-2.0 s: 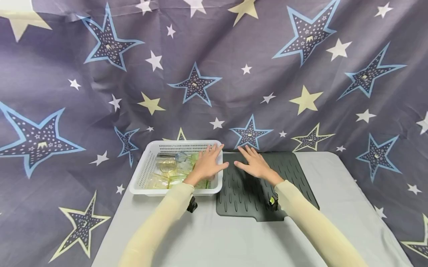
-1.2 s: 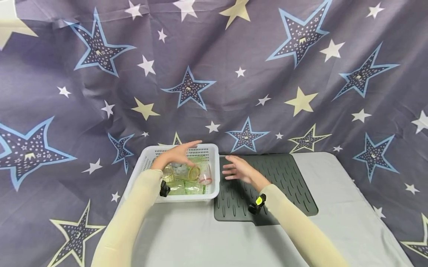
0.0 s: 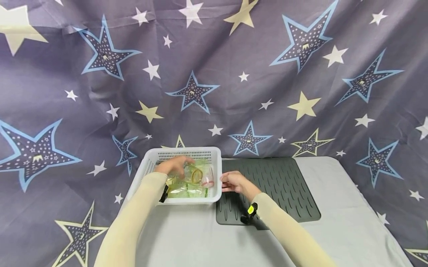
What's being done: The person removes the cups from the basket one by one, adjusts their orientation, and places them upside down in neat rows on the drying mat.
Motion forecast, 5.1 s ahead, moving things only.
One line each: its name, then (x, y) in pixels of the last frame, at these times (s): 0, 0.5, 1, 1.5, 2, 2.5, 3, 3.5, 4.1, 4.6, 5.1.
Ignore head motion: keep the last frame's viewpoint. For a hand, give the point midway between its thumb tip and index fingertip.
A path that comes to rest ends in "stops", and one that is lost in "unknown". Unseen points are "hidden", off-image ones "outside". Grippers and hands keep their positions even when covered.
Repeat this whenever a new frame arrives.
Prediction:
amber glass cup: (195, 175) (195, 175) (195, 174) (196, 171) (201, 166) (201, 159) (205, 145) (216, 141) (233, 146) (236, 147) (236, 148)
left hand: (183, 170) (183, 172) (183, 173) (187, 171) (193, 167) (192, 159) (196, 144) (206, 139) (221, 142) stops
right hand: (214, 178) (214, 179) (215, 178) (215, 178) (215, 178) (215, 179) (214, 179) (229, 158) (237, 134) (235, 142) (235, 143)

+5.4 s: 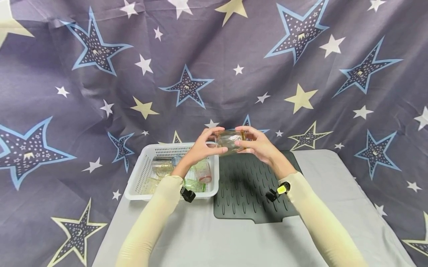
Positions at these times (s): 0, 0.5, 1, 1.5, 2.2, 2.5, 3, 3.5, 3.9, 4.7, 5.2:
amber glass cup: (232, 141) (245, 130) (267, 126) (278, 131) (283, 140) (283, 144) (282, 147) (282, 150) (281, 155) (280, 159) (279, 161)
left hand: (219, 138) (205, 135) (189, 141) (174, 150) (166, 163) (166, 166) stops
right hand: (231, 136) (245, 124) (261, 122) (272, 126) (278, 134) (278, 138) (276, 141) (277, 144) (276, 148) (273, 154) (272, 154)

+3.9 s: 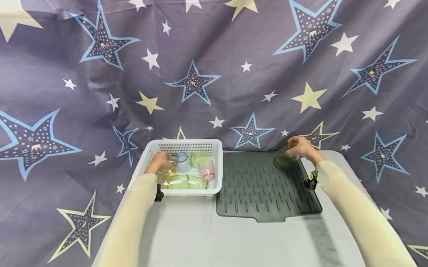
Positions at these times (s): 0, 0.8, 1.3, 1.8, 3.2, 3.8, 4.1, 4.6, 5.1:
amber glass cup: (169, 163) (170, 163) (171, 162) (170, 162) (179, 143) (200, 128) (206, 129) (213, 131) (216, 132)
left hand: (169, 165) (169, 166) (170, 165) (170, 164) (172, 138) (185, 124) (191, 125) (198, 127) (201, 128)
right hand: (281, 147) (278, 153) (277, 153) (275, 155) (274, 155) (275, 155) (274, 154) (277, 152) (273, 139)

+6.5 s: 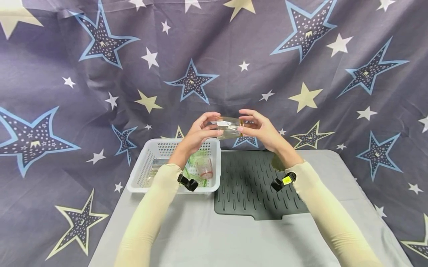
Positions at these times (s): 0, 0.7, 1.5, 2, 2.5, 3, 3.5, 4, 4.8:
amber glass cup: (229, 128) (233, 128) (238, 129) (247, 130) (252, 132) (256, 133) (258, 137) (259, 140) (261, 142)
left hand: (215, 124) (218, 124) (210, 127) (201, 140) (195, 154) (191, 169) (190, 175) (190, 177) (189, 182)
right hand: (234, 120) (231, 125) (235, 126) (243, 127) (247, 129) (249, 130) (253, 136) (253, 139) (255, 141)

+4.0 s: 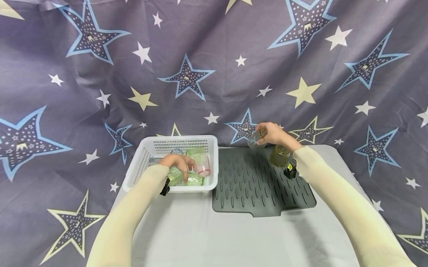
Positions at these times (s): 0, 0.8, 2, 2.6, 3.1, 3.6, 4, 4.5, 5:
amber glass cup: (257, 137) (259, 139) (259, 148) (260, 152) (260, 154) (257, 157) stops
green glass cup: (193, 179) (194, 180) (197, 174) (202, 153) (205, 143) (209, 134) (212, 132) (217, 132) (223, 133)
left hand: (187, 176) (186, 180) (189, 171) (192, 151) (194, 141) (199, 132) (202, 130) (206, 130) (210, 132)
right hand: (251, 136) (253, 138) (253, 145) (252, 148) (252, 149) (250, 153) (250, 155) (247, 156) (248, 150)

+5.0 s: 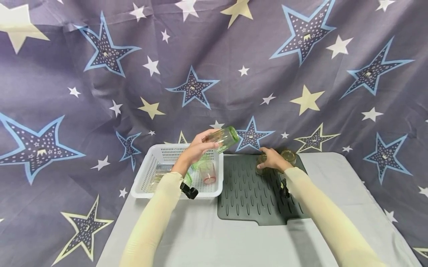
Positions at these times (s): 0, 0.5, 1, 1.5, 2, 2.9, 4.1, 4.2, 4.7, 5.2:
green glass cup: (225, 139) (226, 138) (229, 137) (231, 138) (233, 139) (236, 139) (243, 143) (243, 144) (243, 147) (242, 151)
left hand: (214, 139) (215, 138) (218, 137) (222, 137) (223, 137) (204, 141) (178, 171) (177, 172) (176, 177) (178, 179)
right hand: (253, 157) (249, 142) (239, 131) (230, 133) (230, 135) (231, 136) (237, 141) (237, 142) (238, 144) (236, 148)

